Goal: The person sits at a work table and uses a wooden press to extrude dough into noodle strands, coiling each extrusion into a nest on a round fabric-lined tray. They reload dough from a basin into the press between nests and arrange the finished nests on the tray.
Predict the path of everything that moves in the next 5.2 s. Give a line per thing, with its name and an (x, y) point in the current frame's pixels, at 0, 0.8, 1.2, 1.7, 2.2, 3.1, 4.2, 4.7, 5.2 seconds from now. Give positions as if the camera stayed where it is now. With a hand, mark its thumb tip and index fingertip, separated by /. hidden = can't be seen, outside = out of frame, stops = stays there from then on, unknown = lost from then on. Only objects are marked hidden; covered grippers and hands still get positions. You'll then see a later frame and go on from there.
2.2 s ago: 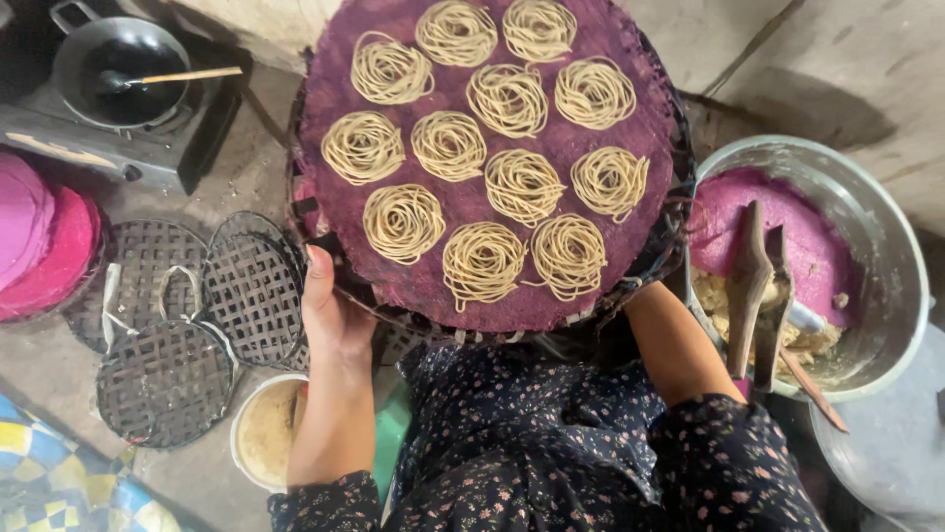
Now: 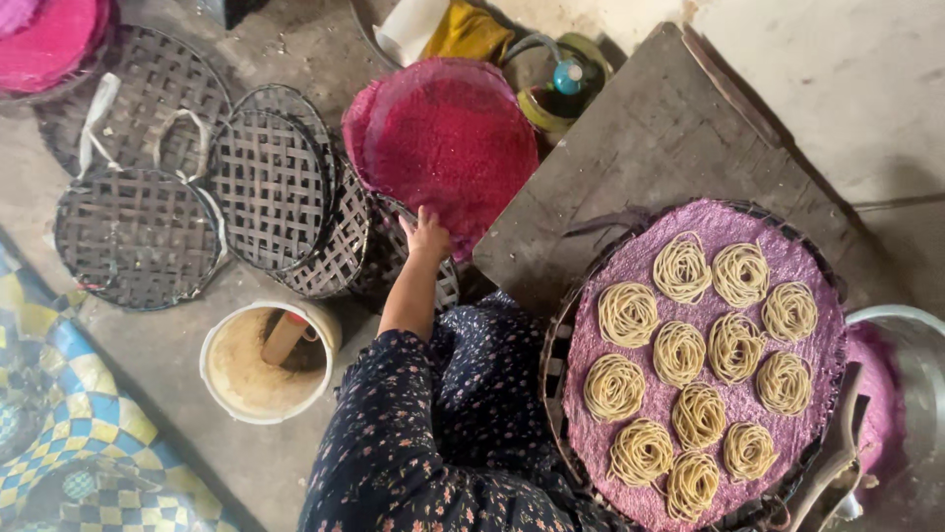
red round fabric liner: (447, 152) (484, 94) (508, 80) (743, 372) (691, 368) (696, 375) stops
wooden press half with metal barrel: (830, 458) (830, 458) (830, 458) (830, 458) (830, 458) outside (720, 515) (723, 531) (725, 506)
wooden press half with plunger: (848, 470) (848, 470) (848, 470) (848, 470) (839, 478) outside (766, 524) (757, 529) (763, 520)
left hand: (451, 238)/(448, 231) (425, 123)/(423, 115) (493, 132)/(540, 77) (763, 499)/(791, 493) (806, 458)/(816, 437) outside (753, 363)/(885, 358) (753, 367)/(911, 379) (731, 448)/(731, 447)

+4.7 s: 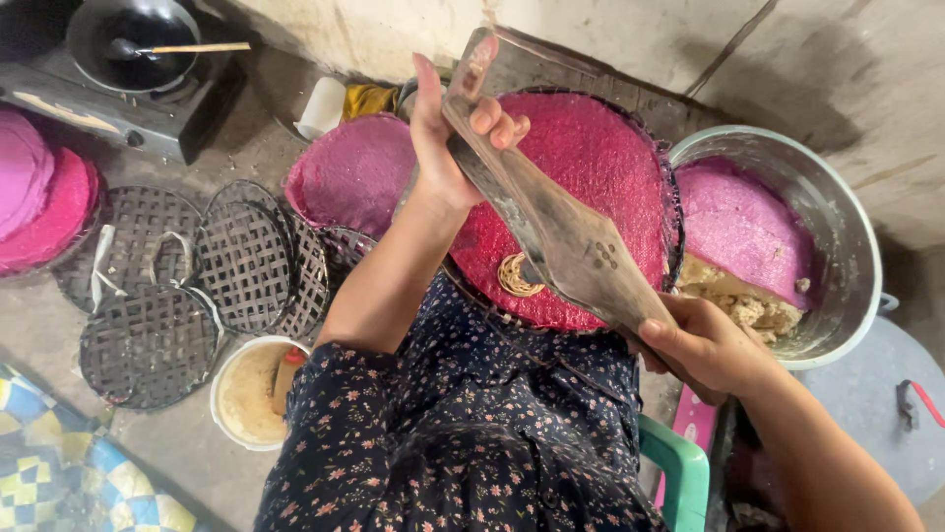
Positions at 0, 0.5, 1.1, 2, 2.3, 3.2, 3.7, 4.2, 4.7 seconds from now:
wooden press half with metal barrel: (569, 266) (602, 281) (620, 258) (516, 209) (515, 191) (504, 224) (525, 232) (572, 198) (463, 223)
wooden press half with plunger: (588, 251) (625, 272) (649, 246) (528, 184) (530, 171) (521, 208) (543, 216) (588, 185) (475, 209)
left hand: (410, 63)/(494, 40) (577, 230)/(596, 243) (555, 250)/(551, 239) (378, 38)/(434, 12) (358, 13)/outside (339, 49)/(399, 17) (519, 199)/(530, 203) (518, 212)/(519, 196) (502, 225)/(498, 200)
right hand: (647, 326)/(636, 337) (681, 353)/(651, 349) (692, 324)/(664, 326) (581, 223)/(574, 265) (586, 219)/(587, 244) (583, 253)/(575, 251) (602, 267)/(594, 257) (638, 249)/(625, 244) (572, 261)/(560, 253)

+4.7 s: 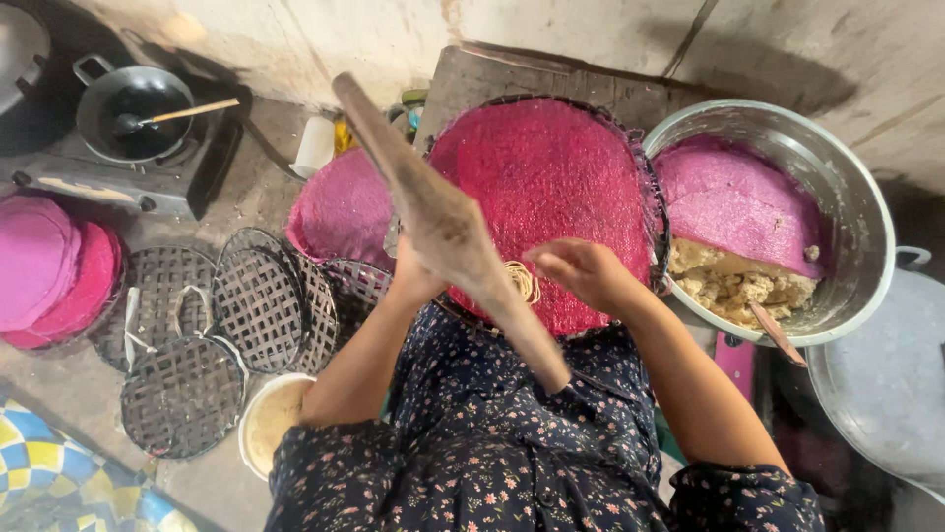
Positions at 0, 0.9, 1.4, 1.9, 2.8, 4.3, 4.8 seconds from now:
wooden press half with metal barrel: (440, 244) (377, 265) (382, 269) (440, 266) (664, 295) (684, 225) (678, 224)
wooden press half with plunger: (449, 229) (367, 253) (372, 258) (448, 253) (850, 362) (737, 280) (737, 277)
wooden spatula: (772, 328) (772, 328) (772, 328) (772, 328) hidden (847, 286) (773, 304)
left hand: (472, 242)/(465, 219) (405, 252)/(401, 232) (409, 265)/(405, 238) (462, 272)/(450, 259) (638, 298)/(632, 278) (707, 260)/(718, 222) (702, 265)/(717, 223)
right hand: (544, 269)/(535, 261) (545, 278)/(547, 275) (540, 286)/(542, 282) (627, 240)/(630, 238) (865, 282)/(910, 236) (798, 286)/(803, 286) (726, 300)/(727, 297)

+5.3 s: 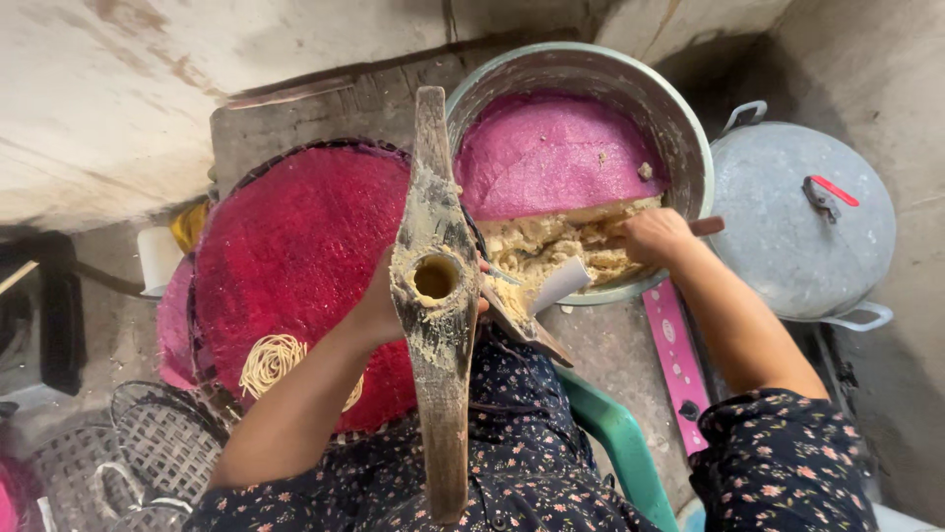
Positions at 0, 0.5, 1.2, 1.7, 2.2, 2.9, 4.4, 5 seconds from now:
wooden press half with metal barrel: (436, 279) (418, 284) (458, 266) (561, 229) (542, 200) (547, 226) (554, 229) (519, 206)
wooden press half with plunger: (517, 313) (506, 311) (509, 340) (539, 300) (537, 278) (538, 304) (540, 301) (543, 293)
wooden spatula: (661, 235) (635, 255) (698, 225) (735, 200) (827, 221) (689, 236) (734, 235) (738, 260)
scoop of yellow dough: hidden (577, 267) (602, 211) (566, 218) (543, 177) (552, 220) (563, 226) (518, 183)
left hand: (479, 311)/(475, 263) (465, 316)/(461, 260) (478, 296)/(472, 252) (540, 247)/(525, 234) (527, 224)/(523, 206) (539, 242)/(526, 227) (538, 243)/(525, 230) (524, 227)/(512, 213)
right hand: (627, 241)/(626, 240) (595, 267)/(589, 261) (698, 232)/(689, 224) (636, 233)/(638, 214) (716, 204)/(740, 194) (598, 252)/(597, 240) (634, 251)/(659, 223) (699, 237)/(716, 222)

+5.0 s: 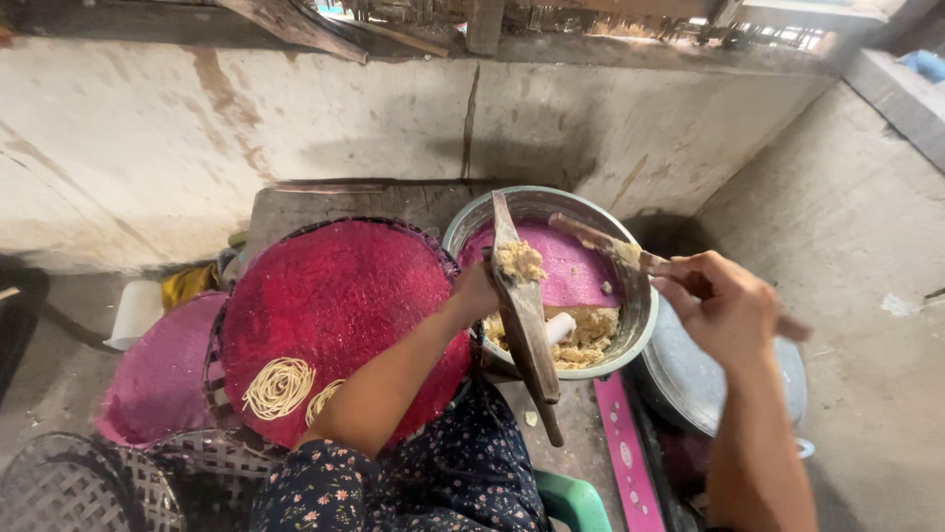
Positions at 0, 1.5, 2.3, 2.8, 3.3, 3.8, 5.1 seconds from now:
wooden press half with metal barrel: (517, 281) (439, 255) (381, 372) (395, 362) (400, 411) (397, 345) (412, 369)
wooden press half with plunger: (529, 355) (516, 357) (452, 354) (411, 351) (469, 342) (438, 321) (459, 356)
wooden spatula: (672, 272) (571, 354) stops
scoop of yellow dough: (518, 263) (441, 244) hidden hidden hidden hidden hidden
left hand: (519, 296)/(510, 287) (480, 253)/(489, 250) (385, 401)/(390, 363) (397, 388)/(399, 353) (272, 336)/(304, 197) (281, 217)/(314, 230) (266, 235)/(310, 246)
right hand: (650, 278)/(660, 271) (604, 338)/(594, 323) (444, 432)/(464, 335) (416, 447)/(428, 333) (519, 415)/(475, 440) (493, 373)/(467, 370) (532, 440)/(507, 402)

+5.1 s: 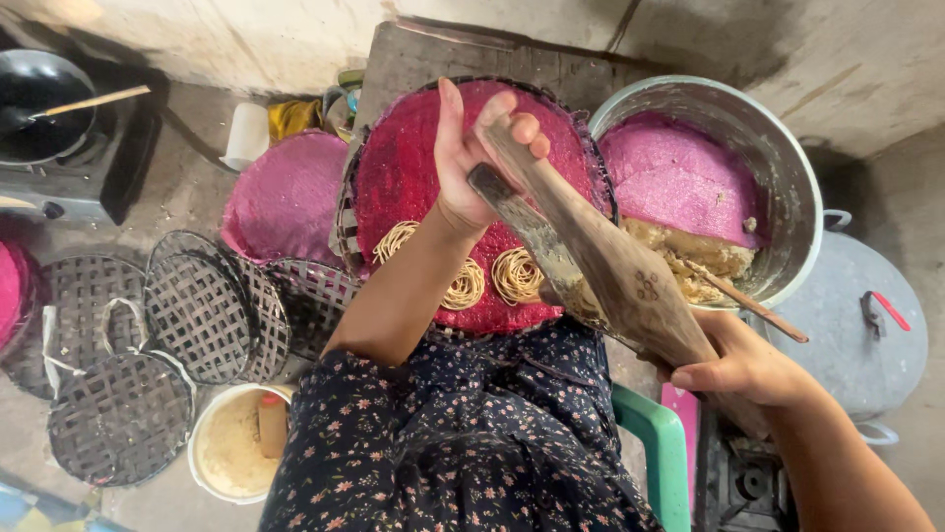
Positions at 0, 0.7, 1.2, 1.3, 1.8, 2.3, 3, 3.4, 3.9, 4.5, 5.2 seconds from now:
wooden press half with metal barrel: (573, 278) (604, 243) (538, 225) (535, 211) (517, 200) (518, 195) (533, 211) (553, 198) (591, 207) (609, 201) (592, 182)
wooden press half with plunger: (632, 278) (654, 250) (597, 213) (590, 196) (550, 182) (545, 181) (555, 199) (571, 186) (633, 188) (633, 190) (610, 167)
left hand: (448, 87)/(507, 113) (556, 222)/(546, 232) (381, 19)/outside (372, 4)/outside (350, 34)/(423, 3) (323, 22)/outside (492, 121)/(531, 146) (506, 182)/(505, 195) outside (518, 28)/(550, 9) outside
right hand: (680, 381)/(645, 330) (679, 346)/(660, 311) (647, 308)/(606, 281) (639, 277)/(595, 258) (595, 242)/(583, 247) (596, 255)/(588, 235) (605, 282)/(594, 255) (610, 266)/(600, 241) (682, 254)/(643, 276) (670, 239)/(653, 263) (653, 233)/(643, 231)

